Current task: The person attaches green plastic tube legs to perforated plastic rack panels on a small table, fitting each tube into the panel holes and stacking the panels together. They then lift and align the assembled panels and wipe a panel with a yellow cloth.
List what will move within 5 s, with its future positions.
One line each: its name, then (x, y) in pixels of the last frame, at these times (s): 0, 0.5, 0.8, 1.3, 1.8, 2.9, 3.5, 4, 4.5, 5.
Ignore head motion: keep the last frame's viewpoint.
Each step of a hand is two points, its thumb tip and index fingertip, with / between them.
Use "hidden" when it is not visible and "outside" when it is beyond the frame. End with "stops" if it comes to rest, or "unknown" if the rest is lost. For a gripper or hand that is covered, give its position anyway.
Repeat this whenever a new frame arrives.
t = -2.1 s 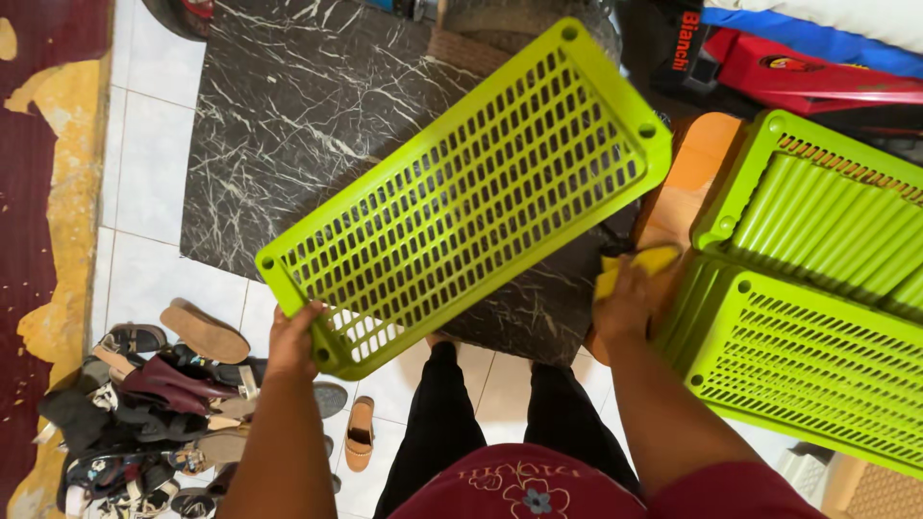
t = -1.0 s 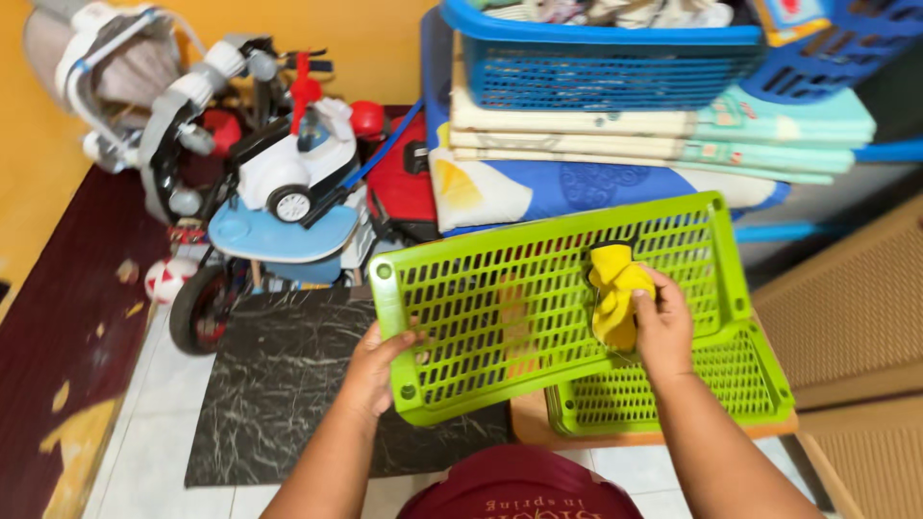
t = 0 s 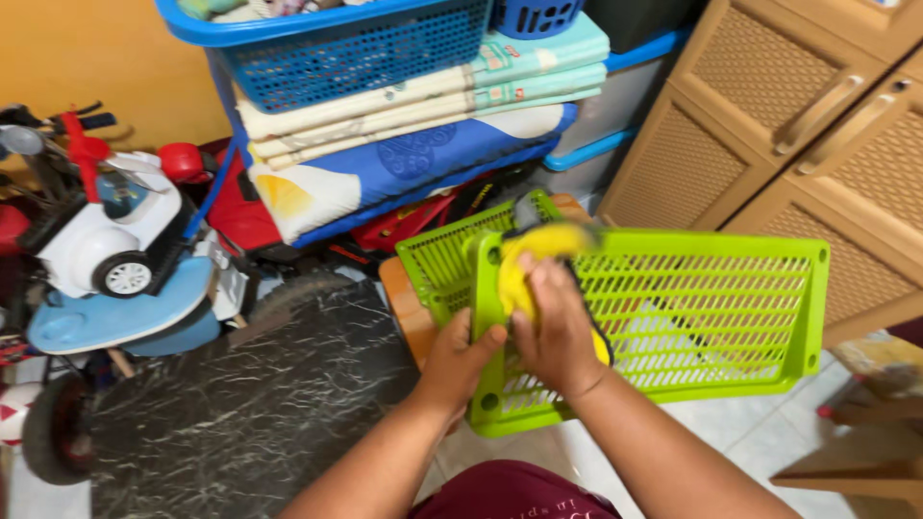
green perforated plastic rack panel: (646, 321) (724, 304) (682, 283) (608, 251) (585, 221) (594, 184) (598, 202) (598, 221) (604, 224) (584, 233)
yellow cloth with black trim: (542, 274) (632, 277) (583, 274) (522, 194) (504, 191) (508, 246) (500, 230) (511, 179) (508, 176) (522, 193)
left hand: (502, 327)/(505, 314) (588, 333)/(579, 312) (544, 300)/(542, 284) (478, 274)/(483, 251) (466, 252)/(471, 238) (471, 239)/(470, 221) (474, 240)/(475, 223) (495, 259)/(489, 237) (506, 276)/(494, 243) (504, 277)/(490, 243)
right hand: (518, 313)/(530, 269) (599, 322)/(609, 271) (554, 317)/(554, 277) (498, 246)/(507, 198) (487, 229)/(486, 188) (502, 287)/(491, 253) (495, 279)/(484, 241) (508, 214)/(500, 172) (505, 213)/(494, 170) (508, 230)/(498, 188)

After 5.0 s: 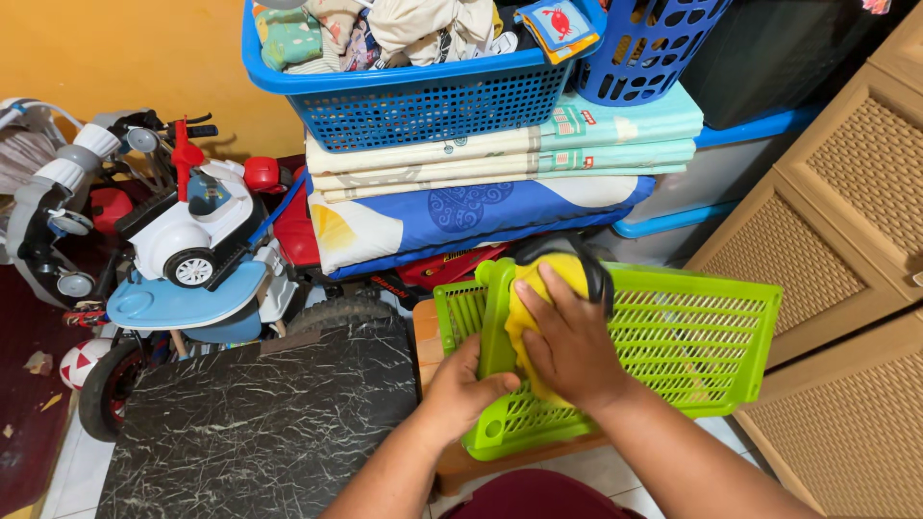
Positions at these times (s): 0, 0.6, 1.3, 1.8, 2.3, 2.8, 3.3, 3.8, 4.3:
green perforated plastic rack panel: (623, 352) (627, 364) (625, 316) (625, 275) (599, 247) (627, 191) (565, 223) (499, 236) (425, 302)
yellow cloth with black trim: (552, 296) (533, 311) (508, 366) (489, 375) (489, 367) (492, 355) (488, 361) (456, 424) (449, 438)
left hand: (517, 381)/(512, 335) (517, 374)/(519, 339) (466, 323)/(483, 311) (448, 314)/(462, 302) (438, 303)/(449, 294) (411, 280)/(430, 270) (418, 300)/(424, 279) (345, 358)/(341, 339) (287, 461)/(279, 433)
right hand: (529, 333)/(524, 286) (525, 339)/(515, 331) (503, 407)/(475, 372) (500, 429)/(468, 411) (500, 412)/(469, 365) (506, 397)/(472, 382) (496, 404)/(468, 398) (469, 472)/(440, 475) (469, 469)/(432, 465)

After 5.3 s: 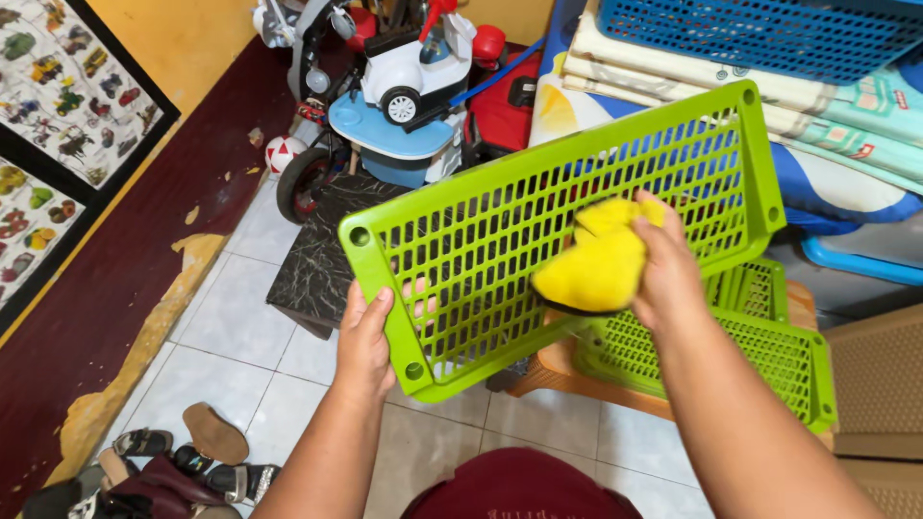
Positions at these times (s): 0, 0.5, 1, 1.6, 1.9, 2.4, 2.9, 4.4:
green perforated plastic rack panel: (562, 239) (575, 224) (535, 199) (509, 215) (595, 252) (684, 334) (634, 286) (515, 251)
yellow cloth with black trim: (596, 262) (534, 229) (498, 206) (485, 208) (571, 239) (673, 318) (575, 249) (452, 202)
left hand: (388, 290)/(390, 265) (410, 287)/(414, 270) (386, 282)/(388, 266) (362, 249)/(370, 238) (442, 243)/(452, 235) (540, 274)/(548, 267) (479, 273)/(483, 257) (360, 313)/(358, 277)
right hand: (634, 224)/(636, 196) (582, 268)/(587, 252) (573, 247)/(576, 246) (619, 279)/(618, 281) (690, 386)/(687, 389) (751, 451)/(757, 429) (530, 301)/(538, 254) (440, 225)/(414, 204)

